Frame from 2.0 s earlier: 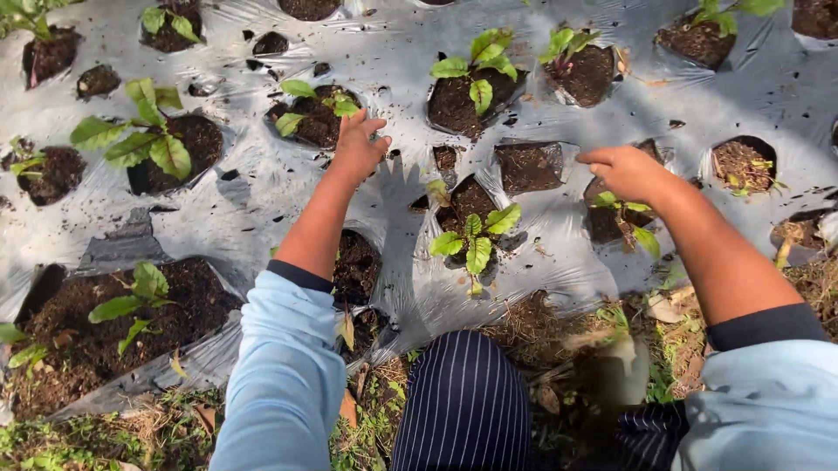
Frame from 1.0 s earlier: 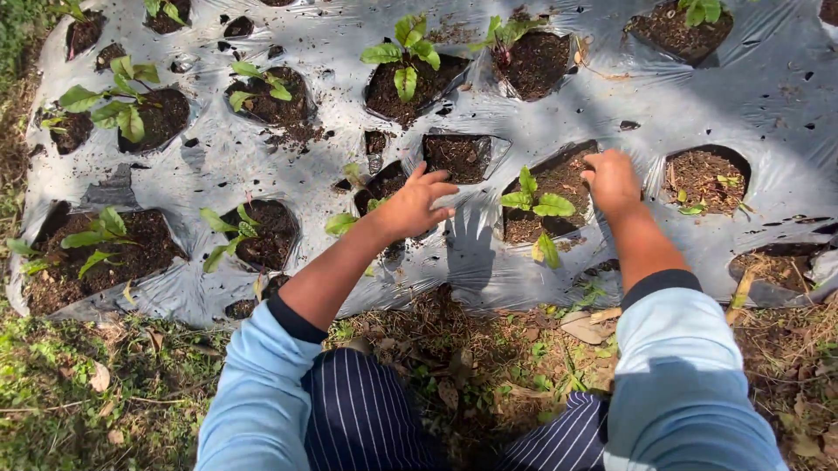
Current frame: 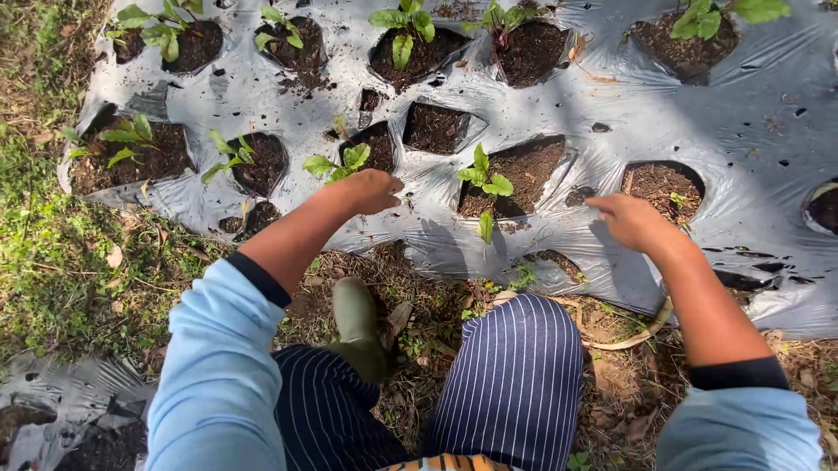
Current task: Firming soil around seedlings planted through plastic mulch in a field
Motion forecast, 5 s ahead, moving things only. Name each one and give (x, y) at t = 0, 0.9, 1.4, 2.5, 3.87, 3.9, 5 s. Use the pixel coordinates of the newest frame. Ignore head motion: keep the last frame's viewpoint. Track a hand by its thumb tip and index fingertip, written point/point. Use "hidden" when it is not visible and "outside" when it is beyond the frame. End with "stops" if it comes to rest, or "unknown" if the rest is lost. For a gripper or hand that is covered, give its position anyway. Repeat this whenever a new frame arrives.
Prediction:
left hand: (399, 202)/(402, 192) (484, 196)/(487, 173) (475, 191)/(481, 146) (491, 227)/(493, 195) (554, 251)/(561, 218) (558, 246)/(567, 212) (564, 188)/(585, 188)
right hand: (601, 215)/(585, 207) (544, 149)/(553, 146) (491, 165)/(496, 170) (512, 211)/(519, 184) (613, 203)/(615, 180) (619, 202)/(620, 180) (654, 198)/(632, 177)

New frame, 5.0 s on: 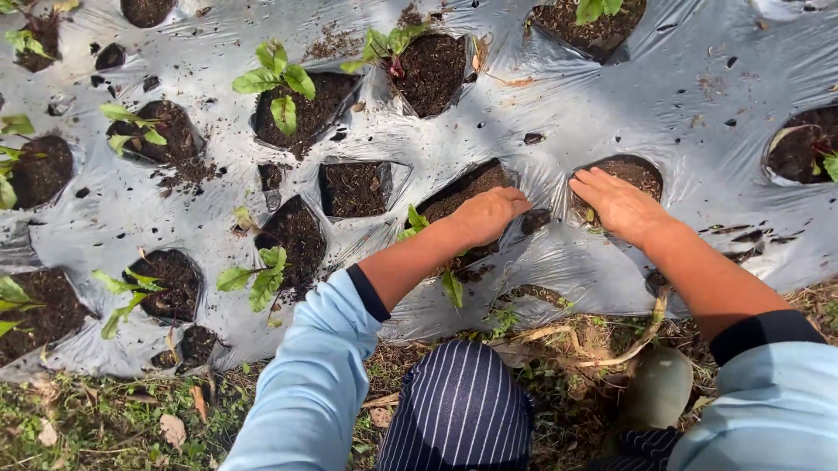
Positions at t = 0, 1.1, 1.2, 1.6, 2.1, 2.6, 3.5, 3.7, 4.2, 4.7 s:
tiny green seedling: hidden hidden hidden (624, 190) (598, 167) (624, 179) (639, 183) stops
left hand: (506, 216)/(528, 210) (616, 219)/(615, 181) (621, 215)/(618, 185) (608, 193)/(608, 182) (604, 180)/(594, 179) (580, 197)/(586, 180) (575, 208)/(591, 172) (575, 211)/(591, 174) (570, 202)/(590, 180) (573, 201)/(584, 184)
right hand: (599, 200)/(571, 183) (621, 173)/(608, 173) (623, 174)/(612, 175) (645, 196)/(629, 172) (638, 227)/(620, 210) (661, 201)/(643, 201) (642, 182)/(631, 164) (649, 183)/(632, 172) (673, 213)/(645, 214) (666, 187)/(662, 193)

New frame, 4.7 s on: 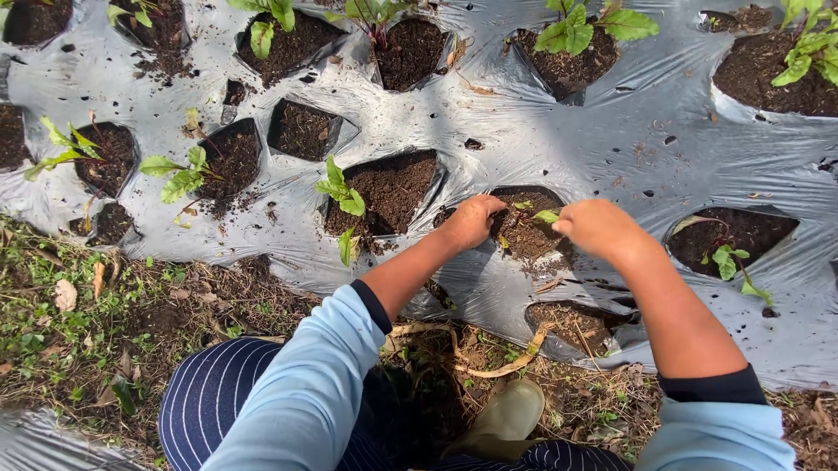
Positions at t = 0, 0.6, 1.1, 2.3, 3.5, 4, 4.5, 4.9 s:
left hand: (492, 217)/(507, 205) (535, 117)/(549, 90) (534, 78)/(550, 53) (537, 84)/(549, 43) (512, 147)/(517, 135) (498, 222)/(511, 206) (487, 224)/(493, 221) (486, 223)/(492, 217)
right hand: (556, 221)/(557, 229) (561, 107)/(566, 79) (566, 91)/(588, 65) (570, 74)/(577, 50) (638, 166)/(628, 156) (574, 234)/(557, 226) (578, 232)/(563, 229) (560, 221)/(564, 221)

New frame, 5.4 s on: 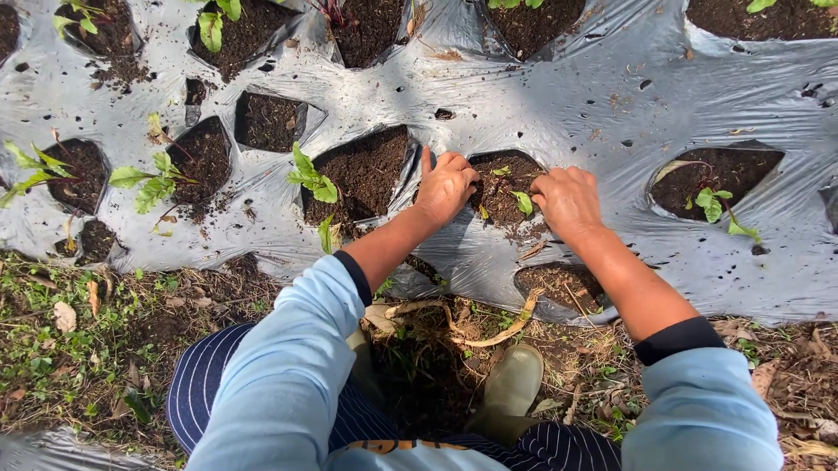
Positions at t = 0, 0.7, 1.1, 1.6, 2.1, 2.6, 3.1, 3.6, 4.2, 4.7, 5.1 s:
left hand: (472, 191)/(475, 182) (469, 182)/(466, 181) (469, 198)/(466, 194) (475, 218)/(465, 218) (468, 189)/(477, 188) (460, 195)/(462, 199) (467, 189)/(476, 190) (490, 189)/(487, 186) (473, 172)/(470, 170) (471, 182)/(472, 175) (486, 159)/(482, 164)
right hand: (537, 197)/(537, 193) (537, 198)/(537, 190) (544, 195)/(536, 185) (533, 232)/(499, 219) (525, 221)/(508, 222) (545, 211)/(528, 207) (549, 188)/(544, 192) (534, 180)/(536, 179) (532, 202)/(532, 201) (537, 189)/(530, 186) (558, 248)/(551, 242)

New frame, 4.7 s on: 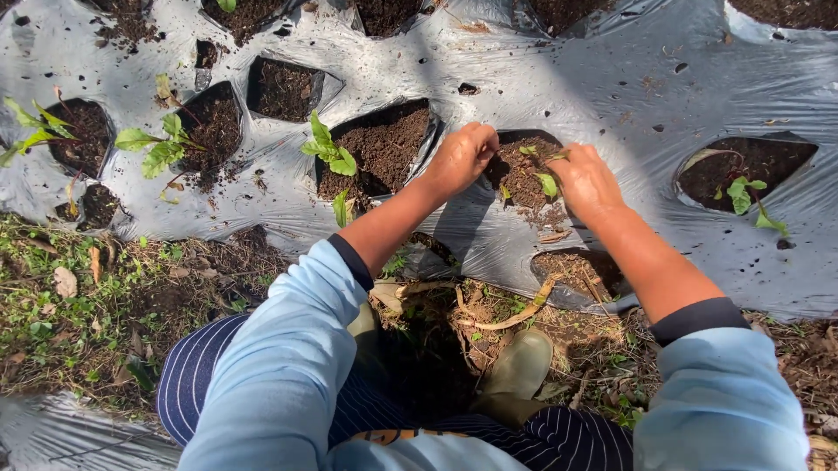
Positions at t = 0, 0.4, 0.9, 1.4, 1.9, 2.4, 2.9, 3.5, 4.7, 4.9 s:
small leafy weed sprig: (393, 266) (393, 266) (393, 266) (393, 266) (393, 266) (393, 266) (393, 266) (377, 255) (380, 250) (369, 251)
left hand: (493, 159)/(495, 152) (513, 134)/(508, 140) (453, 192)/(457, 163) (439, 176)/(443, 157) (370, 205)/(359, 211) (381, 227)/(375, 223) (350, 213)/(354, 214) (374, 261)/(368, 248) (384, 256)/(380, 250) (377, 254)/(373, 248)
right hand: (561, 170)/(554, 166) (579, 232)/(572, 225) (542, 130)/(522, 133) (560, 171)/(535, 158) (532, 156)/(508, 151) (391, 210)/(387, 198) (345, 214)/(345, 207) (381, 253)/(375, 245) (378, 211)/(377, 209) (376, 208)/(375, 204)

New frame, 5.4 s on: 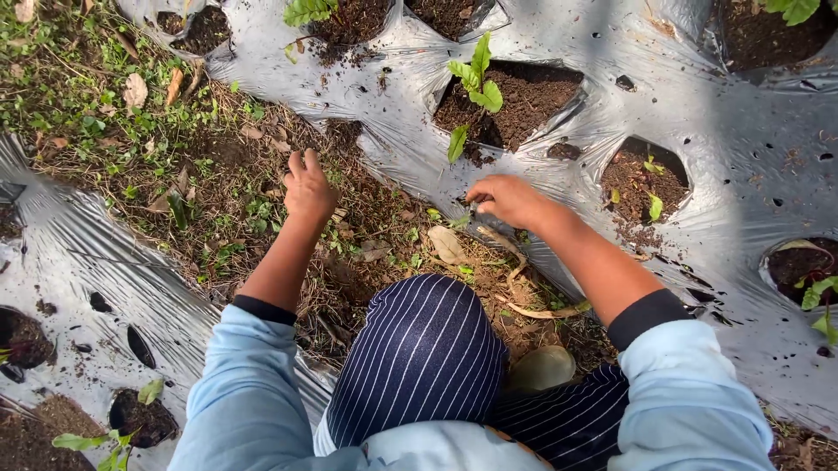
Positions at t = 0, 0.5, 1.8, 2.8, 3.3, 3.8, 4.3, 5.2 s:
left hand: (332, 192)/(316, 160) (471, 207)/(469, 195) (496, 193)/(493, 189) (485, 177)/(485, 173) (407, 185)/(402, 162) (466, 159)/(459, 113) (418, 105)/(414, 83) (385, 71)/(384, 68)
right hand: (480, 207)/(471, 199) (494, 210)/(496, 195) (518, 240)/(523, 238) (511, 215)/(512, 215) (492, 193)/(483, 168) (482, 168)/(480, 137) (526, 200)/(525, 180) (510, 199)/(509, 182)

